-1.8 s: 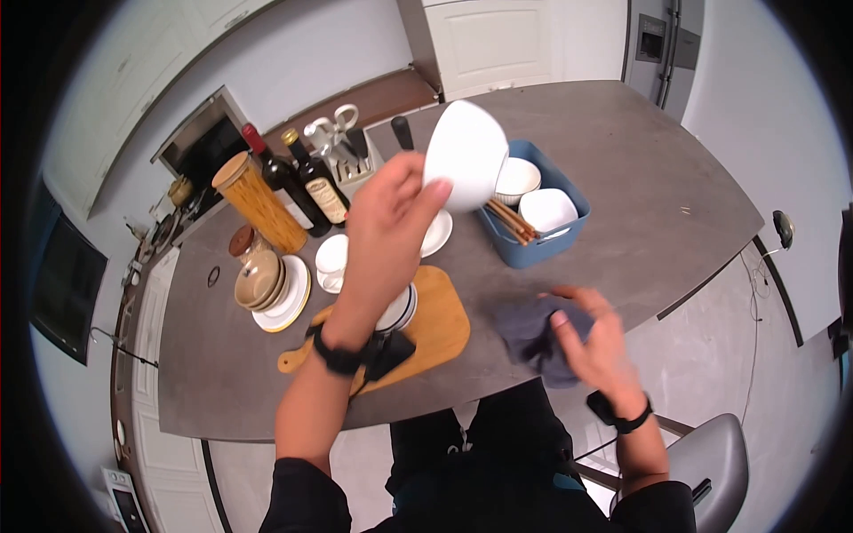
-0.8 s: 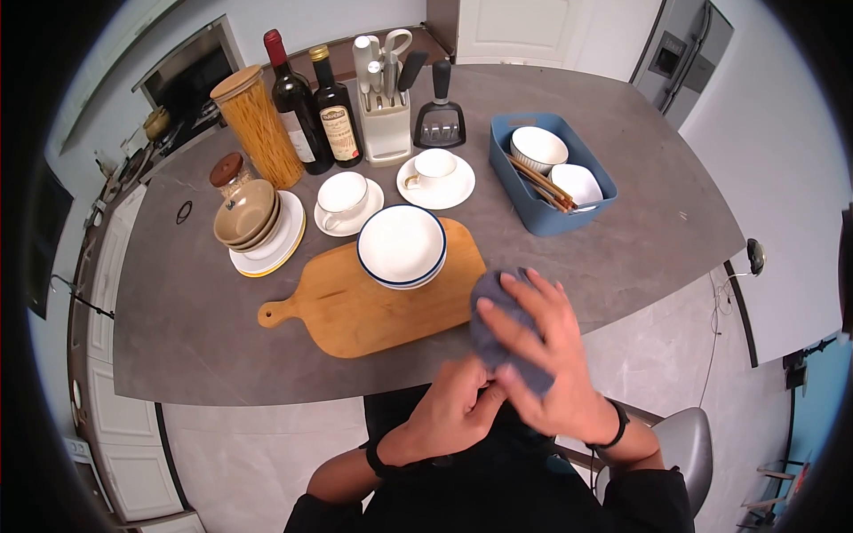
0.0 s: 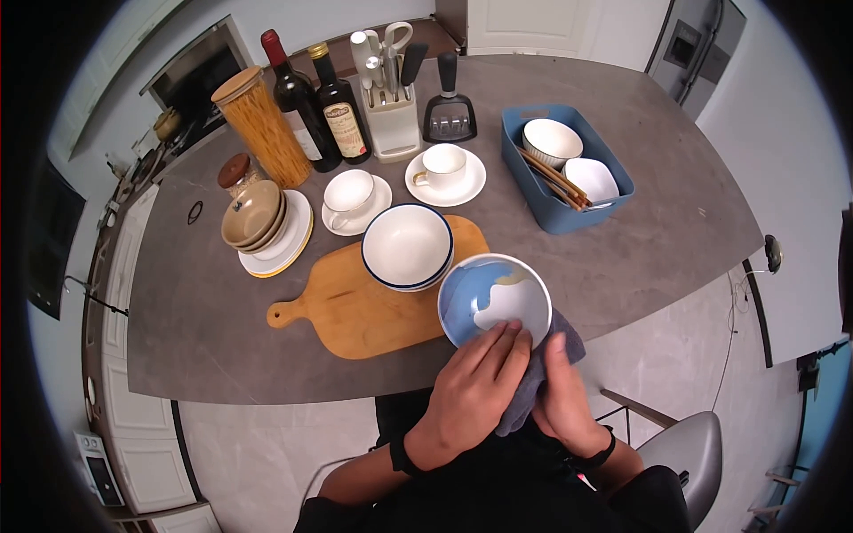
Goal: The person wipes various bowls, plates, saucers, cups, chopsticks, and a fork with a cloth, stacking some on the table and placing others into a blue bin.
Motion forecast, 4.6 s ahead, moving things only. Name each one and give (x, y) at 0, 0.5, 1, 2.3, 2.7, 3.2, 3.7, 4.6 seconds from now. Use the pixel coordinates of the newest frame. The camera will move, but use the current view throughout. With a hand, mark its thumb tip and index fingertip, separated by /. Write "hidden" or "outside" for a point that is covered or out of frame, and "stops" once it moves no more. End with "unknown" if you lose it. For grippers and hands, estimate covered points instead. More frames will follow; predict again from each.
dark gray cloth: (537, 373) (547, 402) (477, 346) (519, 329) (551, 278) (551, 280) (554, 288) (560, 282)
white bowl with blue patterned interior: (494, 302) (483, 345) (450, 348) (457, 344) (382, 232) (396, 241) (409, 243) (409, 243)
white ribbed bowl with dark rim: (552, 141) (552, 141) (552, 141) (552, 141) (552, 141) (552, 141) (552, 141) (582, 85)
left hand: (513, 364)/(525, 332) (502, 417)/(450, 303) (463, 390)/(443, 299) (462, 388)/(440, 278) (349, 250)/(353, 211) (371, 252)/(370, 211) (521, 144)/(512, 137) (594, 92)/(583, 86)
right hand: (565, 329)/(517, 320) (534, 364)/(513, 350) (505, 379)/(470, 351) (508, 320)/(507, 297) (577, 250)/(554, 254) (567, 255)/(554, 268) (581, 302)/(558, 243) (586, 271)/(564, 259)

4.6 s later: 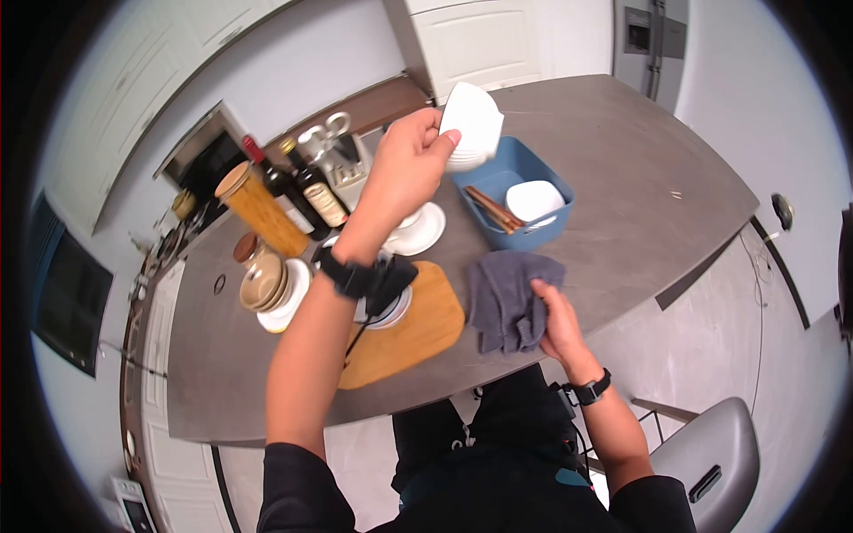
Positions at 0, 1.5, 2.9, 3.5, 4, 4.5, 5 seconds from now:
dark gray cloth: (510, 301) (513, 397) (482, 371) (458, 373) (509, 304) (504, 309) (477, 312)
white ribbed bowl with dark rim: (471, 128) (458, 327) (400, 373) (420, 413) (317, 276) (351, 274) (348, 275)
left hand: (460, 137)/(459, 133) (458, 388)/(461, 366) (450, 418)/(381, 340) (424, 426)/(423, 375) (293, 284)/(314, 281) (330, 279)/(339, 267) (327, 273)/(340, 270)
right hand: (530, 286)/(514, 280) (490, 352)/(476, 344) (465, 340)/(431, 341) (440, 380)/(422, 345) (495, 291)/(499, 284) (493, 294)/(499, 287) (454, 328)/(464, 275)

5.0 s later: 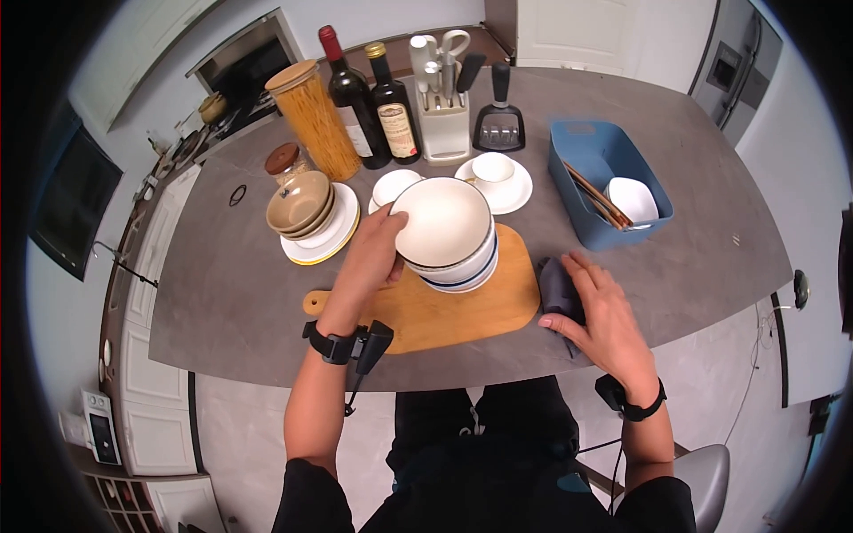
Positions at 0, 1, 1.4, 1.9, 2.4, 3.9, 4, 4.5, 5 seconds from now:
white bowl with blue patterned interior: (456, 268) (456, 268) (456, 268) (456, 268) (432, 244) (584, 158) stops
white ribbed bowl with dark rim: (441, 223) (578, 119) (600, 158) (589, 156) (587, 170) stops
white bowl with blue rim: (458, 280) (458, 280) (458, 280) (458, 280) (458, 280) (458, 280) (446, 253) (574, 119) (601, 149)
left hand: (407, 212)/(417, 212) (335, 171)/(387, 177) (335, 181)/(386, 188) (348, 188)/(394, 197) (358, 197)/(395, 203) (393, 221)/(412, 215) (397, 225)/(416, 218) (400, 224)/(425, 226) (403, 225)/(426, 229)
right hand: (546, 316)/(571, 260) (552, 135)/(588, 90) (581, 177)/(602, 141) (566, 153)/(576, 128) (437, 294)/(423, 202) (445, 301)/(426, 204) (441, 300)/(422, 210) (555, 134)/(572, 94) (582, 160)/(608, 140)

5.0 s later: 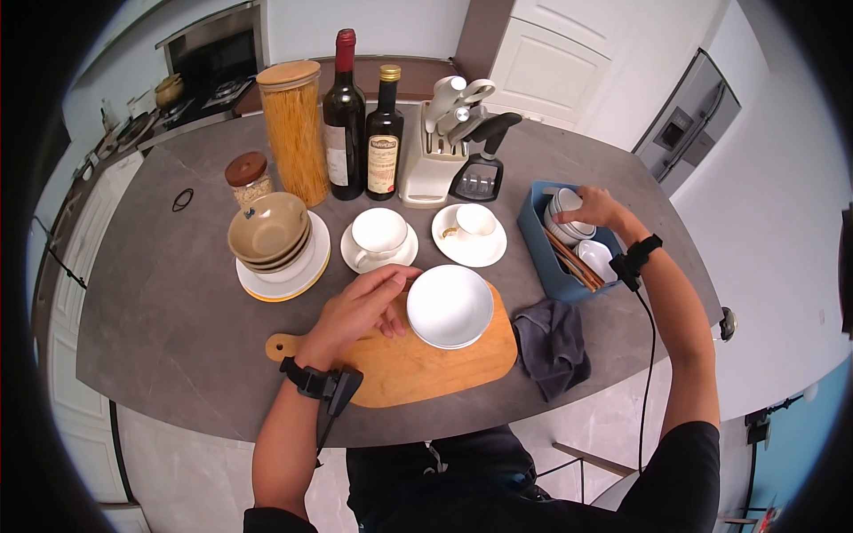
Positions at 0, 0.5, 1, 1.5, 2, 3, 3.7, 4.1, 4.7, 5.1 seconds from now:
plain white bowl: (450, 305) (450, 305) (525, 215) (574, 208) stops
plain white bowl: (452, 344) (452, 344) (452, 344) (452, 344) (452, 344) (583, 203) stops
left hand: (401, 274)/(418, 279) (403, 277)/(419, 283) (400, 273)/(419, 282) (399, 270)/(418, 279) (394, 271)/(414, 277) (385, 260)/(405, 265) stops
right hand: (556, 220)/(577, 202) (472, 326)/(467, 232) (516, 256)/(525, 187) (565, 219)/(582, 193) (437, 367)/(424, 276) (564, 210)/(584, 186) (582, 271)/(597, 259) (571, 261)/(590, 257) (573, 258)/(594, 249) (572, 260)/(581, 260)

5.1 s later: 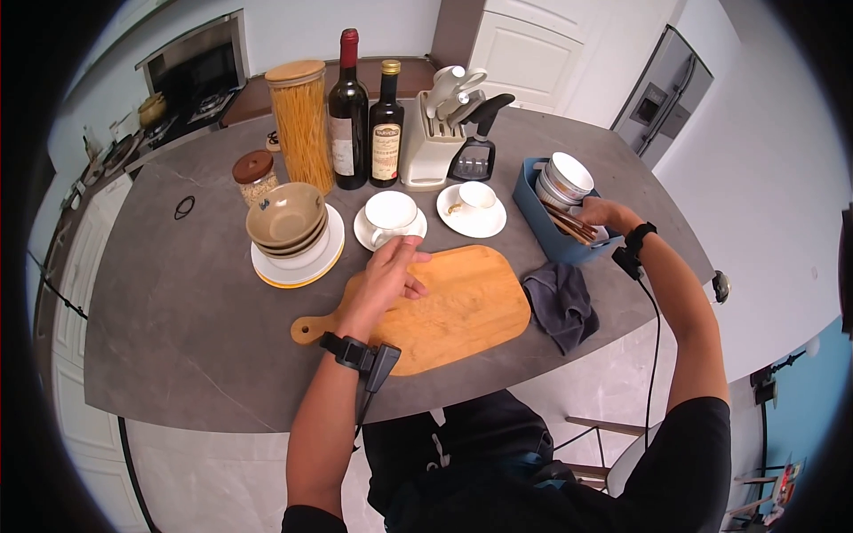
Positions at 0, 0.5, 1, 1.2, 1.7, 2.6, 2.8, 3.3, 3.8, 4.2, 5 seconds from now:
stack of small white dishes: (590, 225) (593, 226) (593, 221) (593, 221) (581, 222) (498, 261) (489, 259) (498, 260) stops
bunch of wooden chopsticks: (570, 224) (570, 224) (570, 224) (570, 224) (570, 224) (570, 224) (570, 224) (567, 229) (556, 225) (557, 213) (579, 165)
left hand: (408, 237)/(420, 242) (413, 237)/(422, 242) (412, 238)/(420, 243) (413, 239)/(421, 243) (412, 239)/(421, 242) (477, 252)/(473, 253) (468, 263)/(461, 246) (481, 266)/(451, 247) (464, 280)/(423, 257) (465, 297)/(427, 267) (555, 310)/(551, 275)
right hand: (567, 226)/(575, 226) (576, 230)/(585, 220) (587, 225)/(577, 210) (590, 222)/(580, 207) (583, 230)/(579, 226) (500, 256)/(485, 249) (491, 255)/(479, 246) (542, 190)/(563, 199) (540, 226)/(553, 234) (554, 218)/(558, 221) (579, 158)/(577, 168)

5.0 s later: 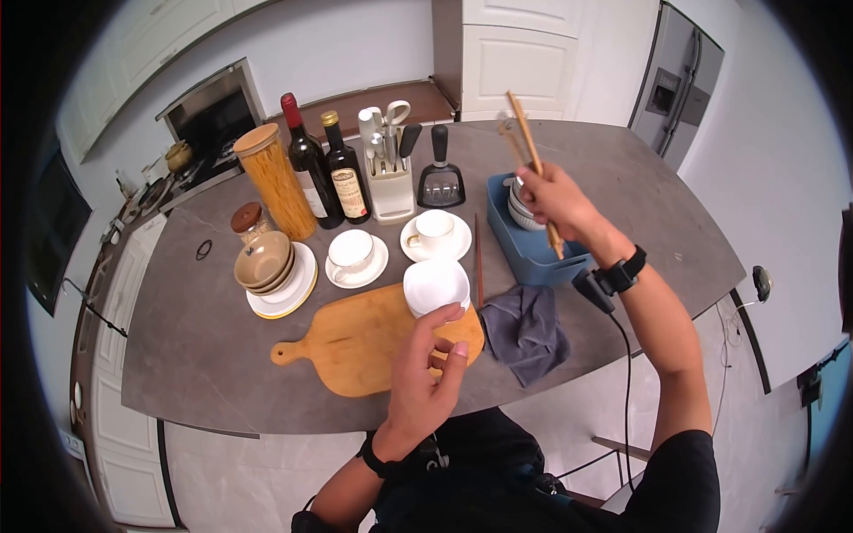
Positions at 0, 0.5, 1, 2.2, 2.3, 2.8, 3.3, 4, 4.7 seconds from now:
bunch of wooden chopsticks: (536, 176) (476, 243) (497, 212) (419, 319) (427, 311) (288, 345) (309, 347) (324, 349) (419, 319)
metal fork: (524, 167) (499, 177) (468, 191) (395, 306) (399, 302) (398, 327) (366, 332) (377, 344) (343, 352)
left hand: (460, 346)/(454, 309) (458, 379)/(462, 351) (401, 368)/(409, 341) (409, 386)/(420, 386) (410, 389)/(418, 389) (312, 399)/(341, 407) (315, 399)/(351, 414) (332, 403)/(366, 416) (337, 383)/(385, 369)
right hand: (518, 170)/(521, 181) (469, 263)/(479, 264) (465, 207)/(470, 233) (394, 272)/(385, 275) (404, 243)/(387, 244) (359, 306)/(376, 315) (358, 322)/(363, 310) (352, 333)/(378, 326) (378, 286)/(365, 326)

